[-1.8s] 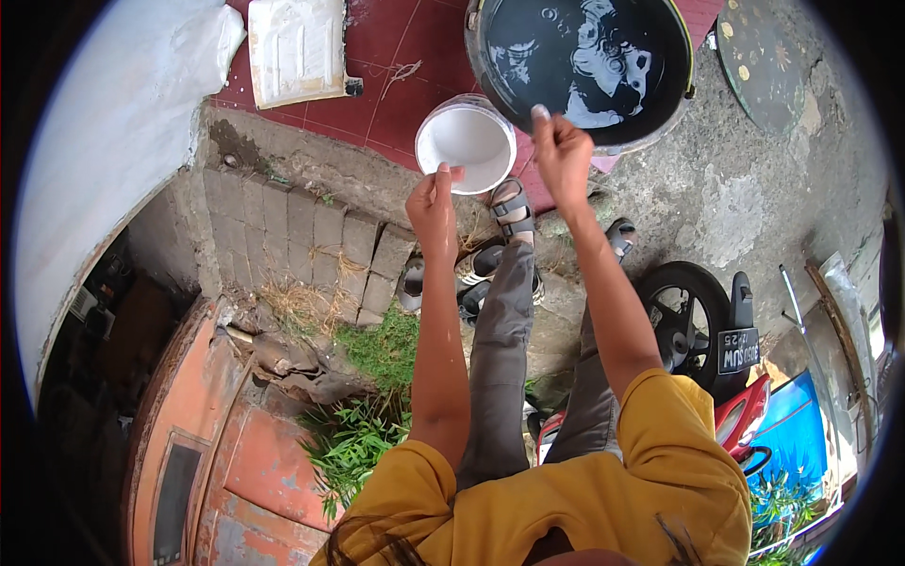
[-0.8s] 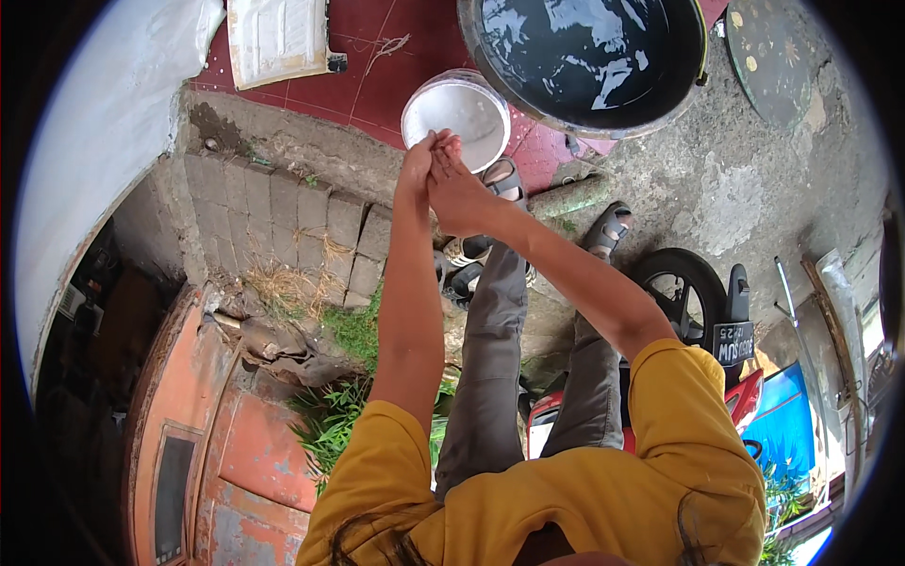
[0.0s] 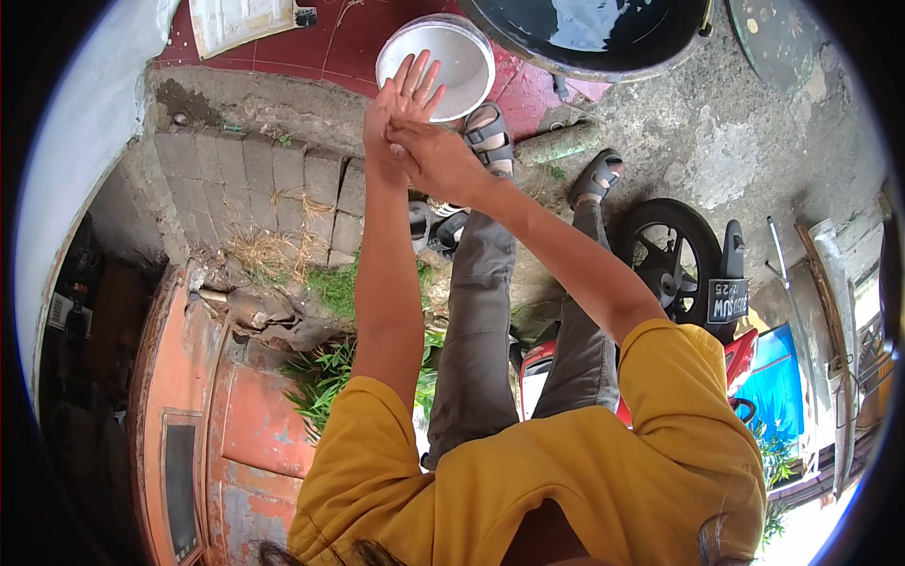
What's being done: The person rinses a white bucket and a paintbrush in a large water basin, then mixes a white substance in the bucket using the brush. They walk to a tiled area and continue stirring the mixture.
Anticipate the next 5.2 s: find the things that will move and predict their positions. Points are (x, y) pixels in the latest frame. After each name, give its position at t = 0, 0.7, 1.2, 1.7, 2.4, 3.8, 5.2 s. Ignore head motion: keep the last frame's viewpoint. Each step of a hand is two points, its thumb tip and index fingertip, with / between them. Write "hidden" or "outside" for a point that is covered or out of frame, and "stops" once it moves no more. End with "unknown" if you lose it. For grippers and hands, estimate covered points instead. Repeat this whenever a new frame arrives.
left hand: (387, 80)/(415, 58) (411, 82)/(427, 84) (409, 80)/(427, 78) (401, 72)/(417, 57) (394, 82)/(417, 67) (837, 478)/(848, 462) unknown
right hand: (398, 151)/(395, 134) (424, 100)/(453, 107) (438, 102)/(458, 107) outside/(541, 8) (381, 89)/(399, 87) (828, 458)/(856, 428) unknown

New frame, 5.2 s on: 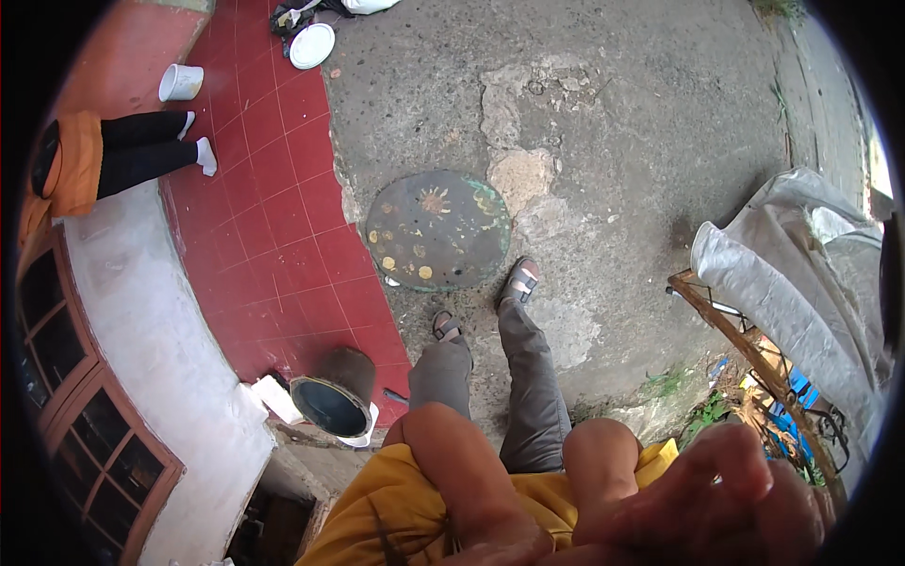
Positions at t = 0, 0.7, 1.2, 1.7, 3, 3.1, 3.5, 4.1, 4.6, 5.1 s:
wide paintbrush with pale handle: (293, 17) (293, 17) (293, 17) (293, 17) outside outside outside (313, 46) (333, 101) (297, 205)
left hand: (577, 546)/(684, 526) (229, 18)/outside (250, 18)/(253, 22) (307, 17)/(307, 19) unknown

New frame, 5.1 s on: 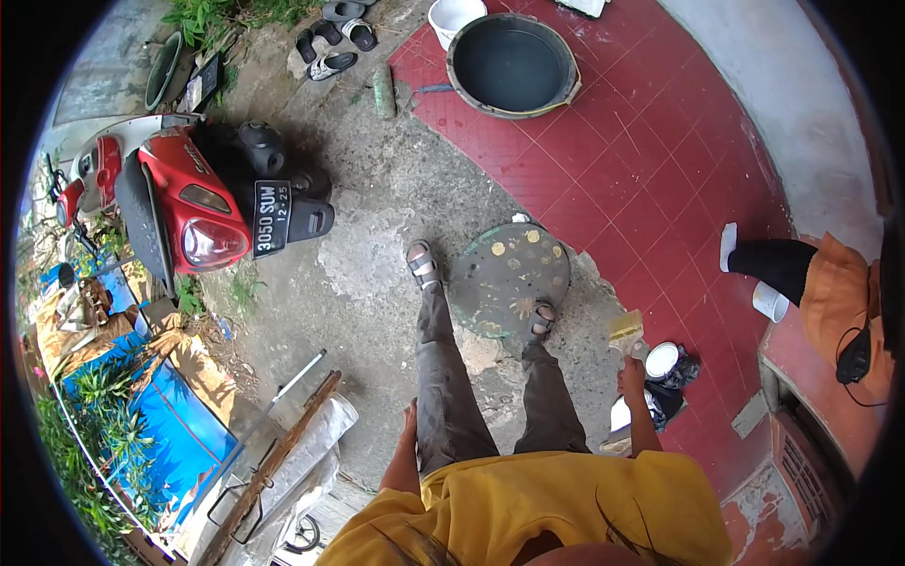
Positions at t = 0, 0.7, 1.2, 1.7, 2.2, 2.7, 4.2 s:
wide paintbrush with pale handle: (626, 340) (434, 57) (465, 3) (475, 23) (456, 26) (465, 18) (472, 29)
left hand: (417, 409)/(412, 402) (359, 212)/(357, 208) (356, 53)/(353, 61) (406, 23)/(409, 22) (438, 28)/(440, 28) stops
right hand: (626, 357)/(625, 362) (459, 77)/(463, 77) (475, 10)/(479, 17) (473, 32)/(477, 35) (455, 38)/(459, 38) (463, 33)/(466, 28) (472, 42)/(475, 44)

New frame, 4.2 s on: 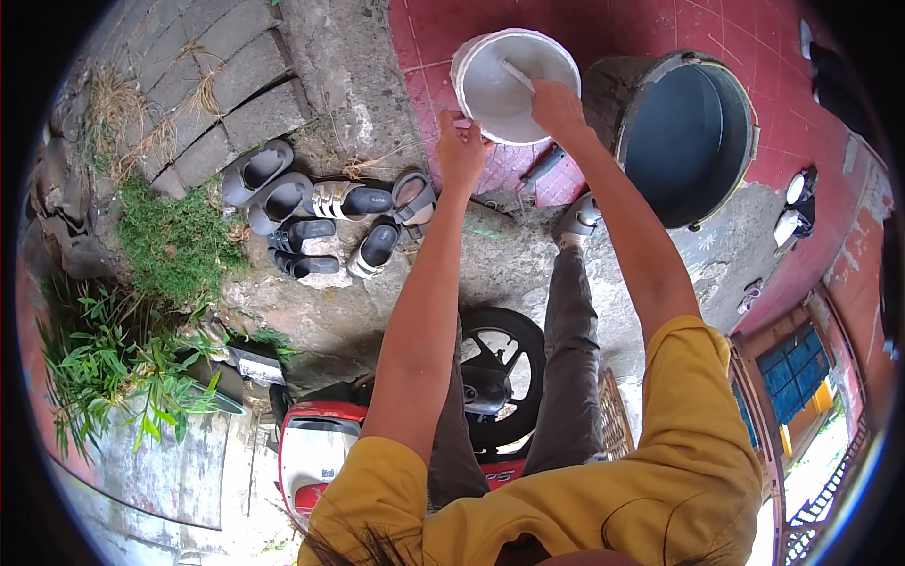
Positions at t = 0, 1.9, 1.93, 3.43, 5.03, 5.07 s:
left hand: (478, 124)/(469, 120) (480, 122)/(468, 118) (480, 123)/(468, 118) (488, 124)/(472, 122) (414, 308)/(410, 305) (418, 314)/(415, 312)
right hand: (537, 95)/(537, 90) (534, 87)/(532, 75) (533, 84)/(532, 73) (511, 82)/(515, 75) (528, 84)/(531, 74) (517, 85)/(523, 75)

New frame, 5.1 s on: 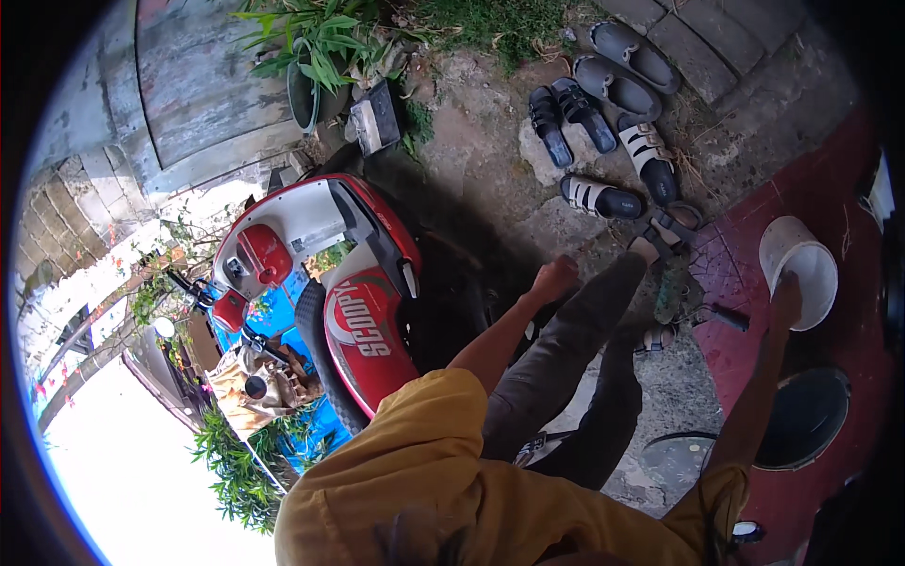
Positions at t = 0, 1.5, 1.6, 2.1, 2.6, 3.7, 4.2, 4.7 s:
light blue plastic water dipper: hidden hidden hidden hidden (328, 87) (328, 87) (306, 95) (282, 90)
left hand: (577, 270)/(574, 264) (406, 235)/(408, 232) (388, 232)/(391, 229) (401, 254)/(405, 252) (354, 189)/(357, 188) (318, 83)/(319, 84) (316, 96)/(315, 98) (320, 97)/(323, 101)
right hand: (790, 278)/(794, 277) (363, 164)/(370, 160) (342, 149)/(349, 150) (278, 119)/(286, 120) (259, 89)/(264, 89) (285, 49)/(285, 51) (351, 61)/(352, 60) (340, 62)/(341, 59)

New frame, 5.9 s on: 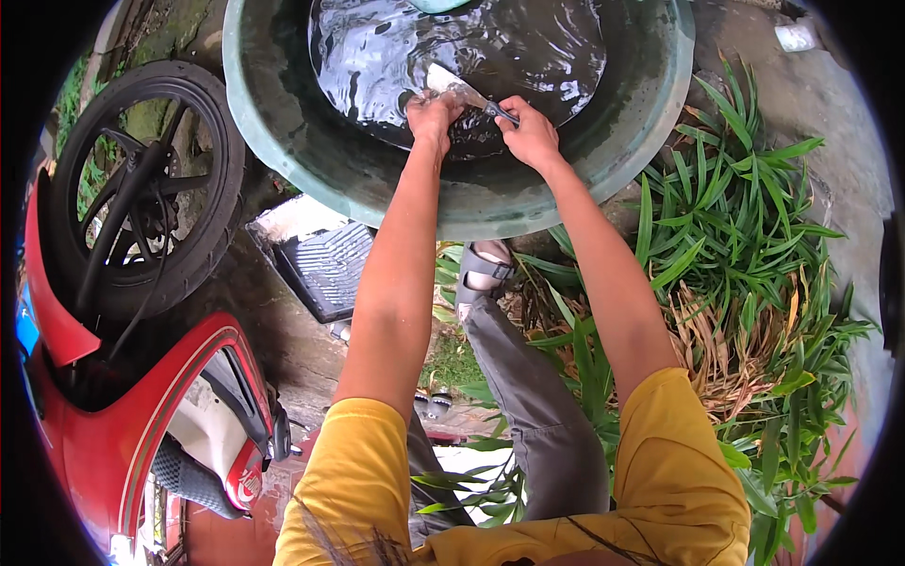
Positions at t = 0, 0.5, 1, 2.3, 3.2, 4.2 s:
metal putty knife with dark handle: (468, 93) (529, 45) (454, 84) (479, 107) (500, 97) (434, 102)
left hand: (448, 94)/(439, 90) (459, 90)/(460, 86) (474, 86)/(484, 85) (491, 100)/(501, 120) (493, 102)/(503, 116) (399, 226)/(395, 236)
right hand: (497, 120)/(502, 108) (535, 103)/(536, 72) (500, 99)/(515, 68) (500, 72)/(488, 78) (554, 65)/(549, 69) (465, 123)/(464, 104)

